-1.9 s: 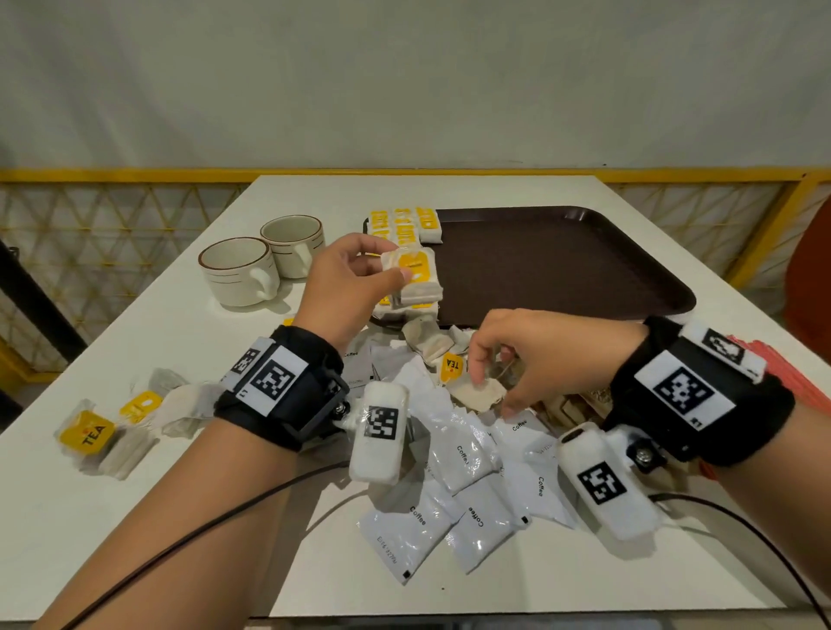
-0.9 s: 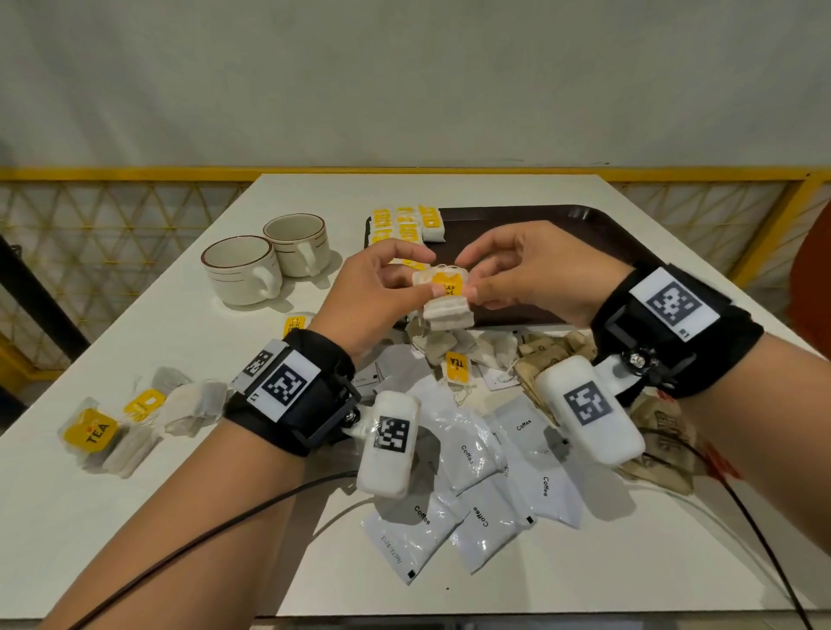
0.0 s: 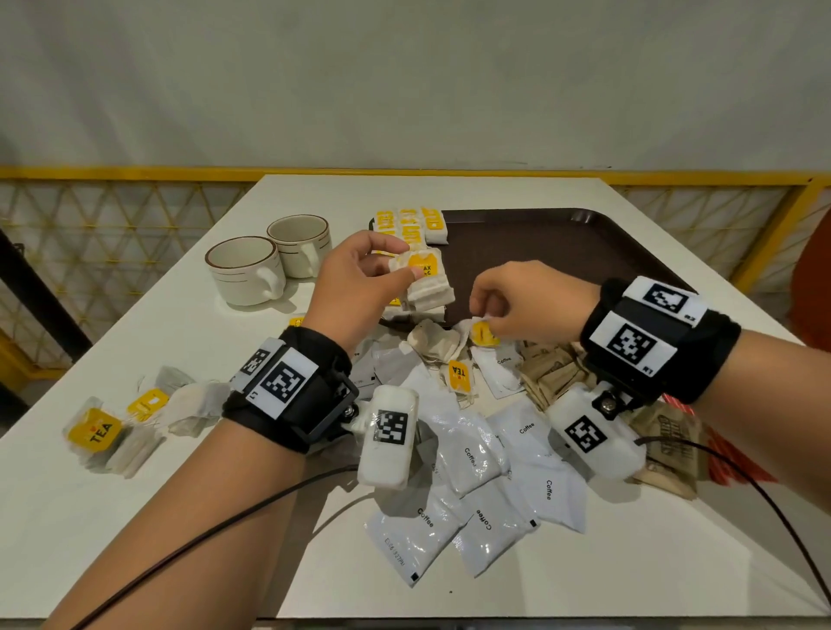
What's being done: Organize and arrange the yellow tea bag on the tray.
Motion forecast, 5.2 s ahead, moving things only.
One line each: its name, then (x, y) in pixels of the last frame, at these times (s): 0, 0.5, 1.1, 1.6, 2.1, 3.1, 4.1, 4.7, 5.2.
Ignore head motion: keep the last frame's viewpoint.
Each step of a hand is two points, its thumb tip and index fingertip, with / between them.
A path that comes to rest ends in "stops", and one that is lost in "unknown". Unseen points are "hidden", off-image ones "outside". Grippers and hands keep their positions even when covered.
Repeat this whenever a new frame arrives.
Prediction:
stack of yellow-tagged tea bags: (426, 278) (424, 279) (422, 277) (422, 278) (437, 216) (445, 237) stops
yellow-tagged tea bag: (460, 377) (469, 379) (474, 377) (498, 307) (494, 231) (451, 272) stops
left hand: (419, 268)/(409, 248) (420, 268)/(408, 250) (417, 266)/(406, 249) (416, 268)/(404, 252) (439, 212)/(432, 194) (433, 228)/(440, 221) (429, 226)/(436, 223) (433, 225)/(435, 225) (431, 219)/(437, 220)
right hand: (484, 318)/(471, 314) (477, 357)/(444, 365) (465, 381)/(463, 368) (506, 299)/(501, 290) (495, 224)/(489, 211) (455, 242)/(457, 230) (452, 230)/(452, 229) (455, 240)/(445, 236) (455, 242)/(444, 240)

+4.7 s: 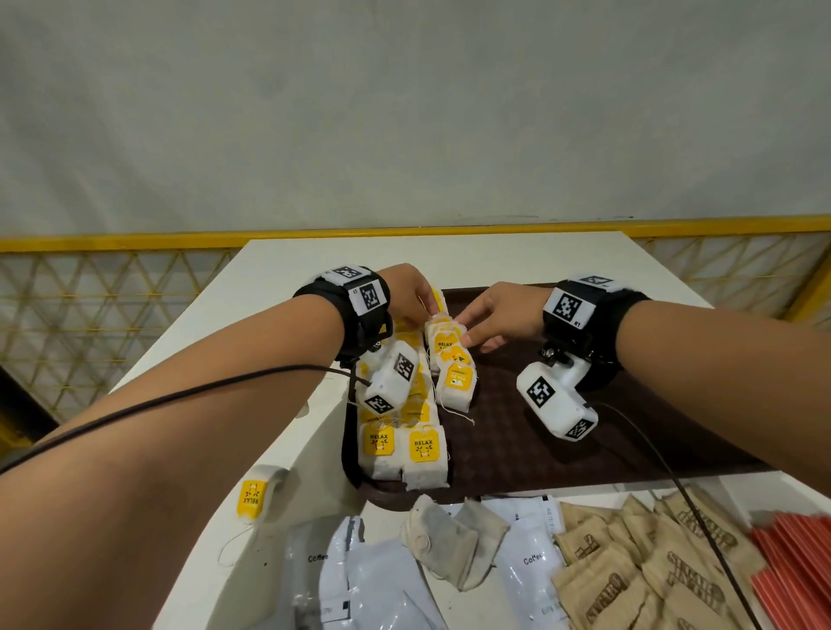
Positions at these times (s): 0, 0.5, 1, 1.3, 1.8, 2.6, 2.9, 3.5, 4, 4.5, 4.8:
left hand: (432, 319)/(435, 317) (430, 310)/(437, 307) (435, 315)/(428, 311) (430, 320)/(427, 319) (433, 321)/(434, 320) (427, 325)/(420, 323) (434, 317)/(414, 318) (433, 333)/(432, 333) (437, 346)/(430, 342) (422, 337)/(422, 335) (450, 358)/(436, 353)
right hand: (460, 342)/(447, 333) (459, 343)/(446, 338) (453, 335)/(453, 333) (456, 335)/(457, 332) (452, 346)/(458, 337) (449, 355)/(457, 342) (448, 349)/(462, 344) (452, 362)/(449, 357) (455, 351)/(471, 343) (462, 382)/(466, 347) (466, 386)/(470, 369)

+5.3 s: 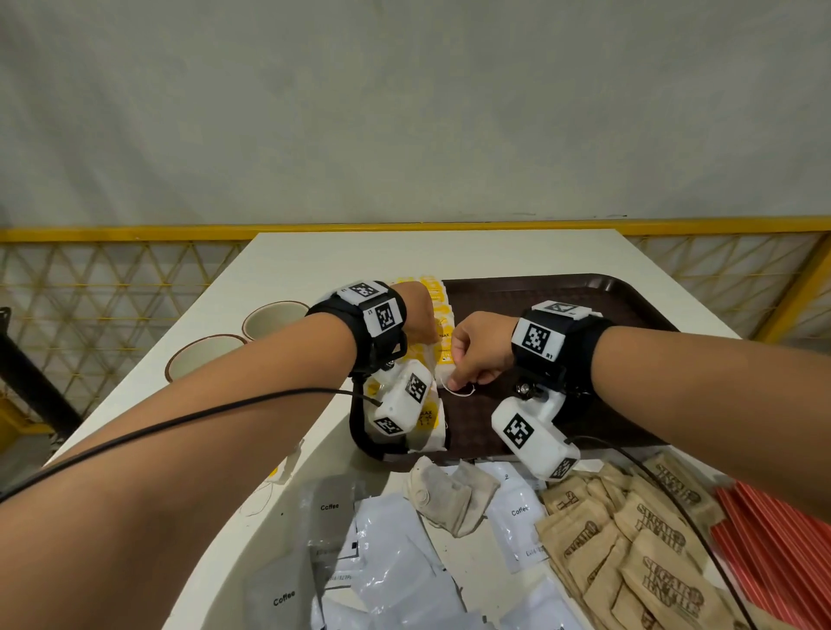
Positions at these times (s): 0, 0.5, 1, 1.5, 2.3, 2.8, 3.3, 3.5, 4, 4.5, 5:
yellow-tagged tea bag: (436, 492) (436, 492) (436, 492) (436, 492) (436, 492) (436, 492) (426, 493) (422, 477) (409, 409) (422, 379) (446, 354)
yellow-tagged tea bag: (475, 495) (475, 495) (475, 495) (475, 495) (475, 495) (475, 495) (453, 488) (451, 498) (477, 424) (496, 427) (506, 351)
left hand: (437, 336)/(423, 334) (433, 321)/(433, 325) (398, 279)/(383, 297) (399, 279)/(385, 301) (400, 286)/(383, 303) (415, 469)/(406, 469) (435, 488)/(433, 451) (413, 455)/(426, 442) (387, 417)/(410, 411) (400, 369)/(412, 366) (445, 334)/(460, 326)
right hand: (448, 386)/(460, 368) (442, 376)/(452, 369) (464, 323)/(453, 323) (453, 333)/(451, 330) (440, 339)/(436, 332) (471, 519)/(451, 481) (452, 513)/(441, 472) (448, 530)/(461, 498) (469, 431)/(455, 416) (497, 412)/(485, 409) (504, 340)/(498, 340)

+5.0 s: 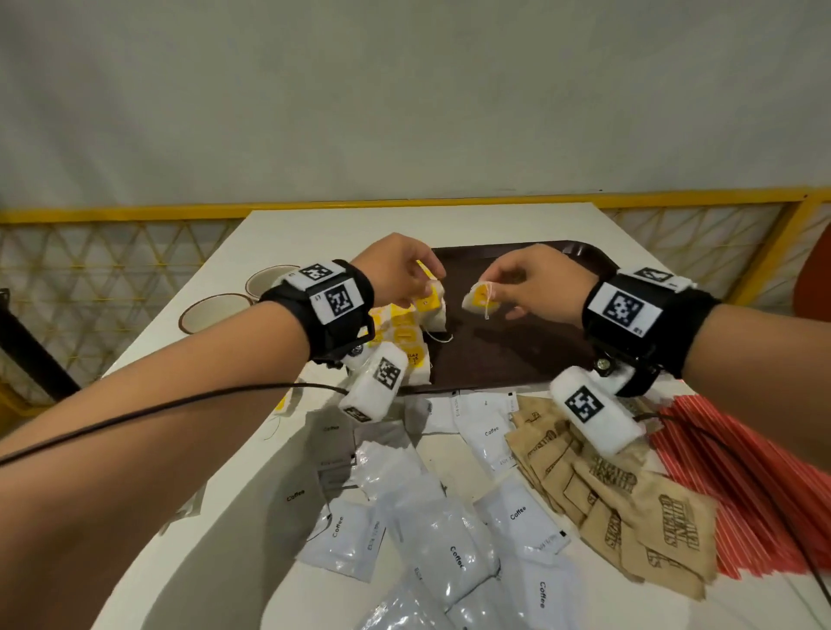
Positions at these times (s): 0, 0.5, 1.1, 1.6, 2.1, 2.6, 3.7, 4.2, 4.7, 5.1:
yellow-tagged tea bag: (482, 299) (450, 334) (441, 332) (437, 333) (437, 333) (437, 333) (433, 330) hidden hidden hidden
yellow-tagged tea bag: hidden hidden hidden hidden hidden hidden (272, 394) (270, 399) (176, 513) (201, 487)
yellow-tagged tea bag: hidden hidden hidden hidden hidden hidden (53, 550) (26, 558) outside (49, 531)
yellow-tagged tea bag: hidden hidden hidden hidden hidden hidden hidden (91, 501) (91, 501) (141, 482)
white tea bag with yellow tag: hidden hidden hidden hidden hidden hidden hidden (161, 500) (161, 500) (272, 455)
left hand: (429, 287)/(442, 280) (431, 302)/(455, 298) (421, 299)/(420, 299) (418, 301)/(414, 305) (430, 315)/(410, 314) (425, 309)/(416, 314) (308, 312)/(329, 310) (77, 571)/(146, 474) (77, 570)/(120, 483) (101, 528)/(120, 476)
right hand: (480, 288)/(475, 289) (449, 320)/(441, 317) (452, 345)/(466, 327) (436, 342)/(450, 334) (440, 354)/(452, 340) (440, 348)/(451, 341) (429, 290)/(430, 251) (270, 405)/(247, 386) (157, 529)/(107, 464) (163, 477)/(167, 454)

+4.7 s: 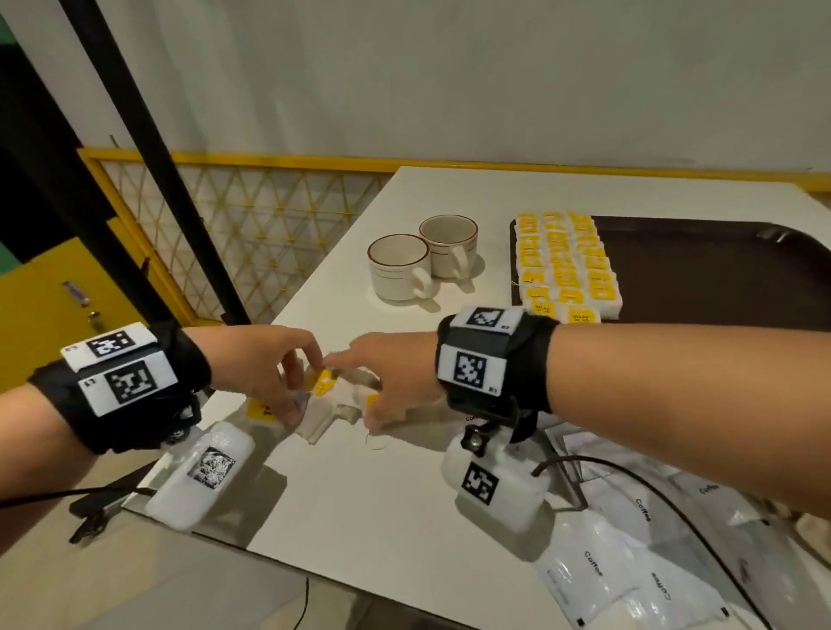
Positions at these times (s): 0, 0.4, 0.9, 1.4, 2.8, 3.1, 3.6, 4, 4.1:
yellow-tagged tea bag: (374, 408) (397, 391) (653, 371) (680, 381) (684, 387) (679, 390) (677, 384) (642, 367) (627, 389)
yellow-tagged tea bag: (264, 410) (298, 394) (560, 327) (602, 355) (668, 311) (665, 312) (602, 298) (592, 304) (593, 305)
yellow-tagged tea bag: (322, 382) (357, 374) (634, 318) (657, 317) (682, 311) (679, 312) hidden hidden hidden
white tea bag with yellow tag: (348, 399) (453, 380) (629, 349) (645, 348) hidden hidden (649, 357) (645, 401) hidden
left hand: (303, 431)/(326, 375) (322, 404)/(332, 368) (567, 323)/(568, 292) (589, 338)/(598, 324) (631, 295)/(631, 282) (660, 316)/(639, 291) (573, 287)/(570, 257) (568, 284)/(565, 266) (571, 283)/(569, 266)
right hand: (360, 416)/(322, 357) (368, 375)/(367, 359) (630, 313)/(585, 325) (623, 315)/(624, 325) (649, 304)/(641, 297) (643, 312)/(630, 298) (643, 317)/(618, 323) (633, 337)/(613, 332) (623, 351)/(612, 318)

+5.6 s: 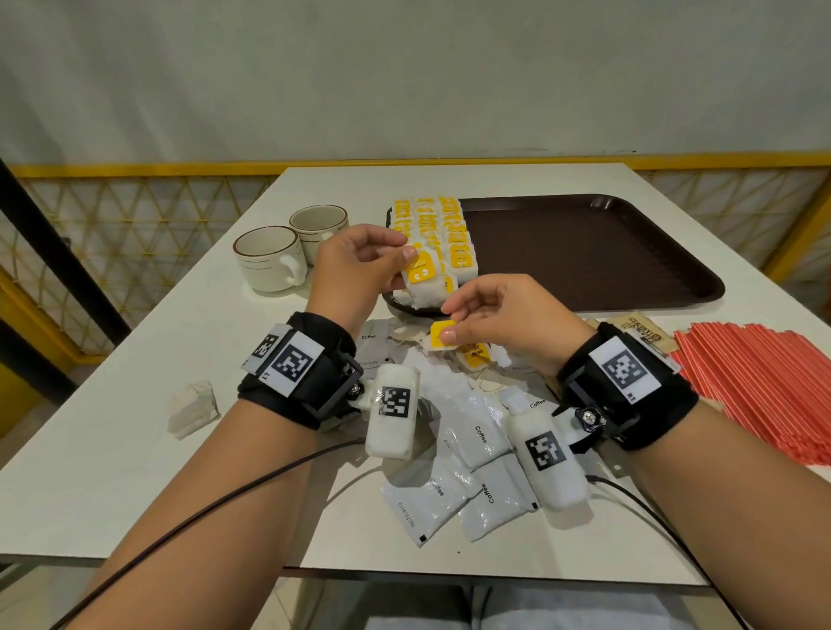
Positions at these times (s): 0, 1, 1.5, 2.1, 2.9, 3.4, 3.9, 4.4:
yellow-tagged tea bag: (475, 356) (475, 356) (475, 356) (475, 356) (475, 356) (458, 350) (453, 334) (448, 310)
yellow-tagged tea bag: (423, 270) (428, 283) (429, 284) (436, 286) (375, 245) stops
white tea bag with yellow tag: (444, 335) (505, 323) (482, 308) (441, 266) hidden hidden hidden hidden
left hand: (412, 250)/(404, 243) (419, 257)/(411, 247) (417, 252)/(410, 248) (432, 249)/(427, 243) (372, 237)/(360, 218) (374, 239)/(363, 221) stops
right hand: (443, 343)/(441, 315) (506, 310)/(463, 303) (476, 319)/(416, 275) (446, 277)/(437, 237) (465, 334)/(445, 318) (456, 345)/(435, 332) (467, 339)/(446, 321) (468, 308)/(442, 286)

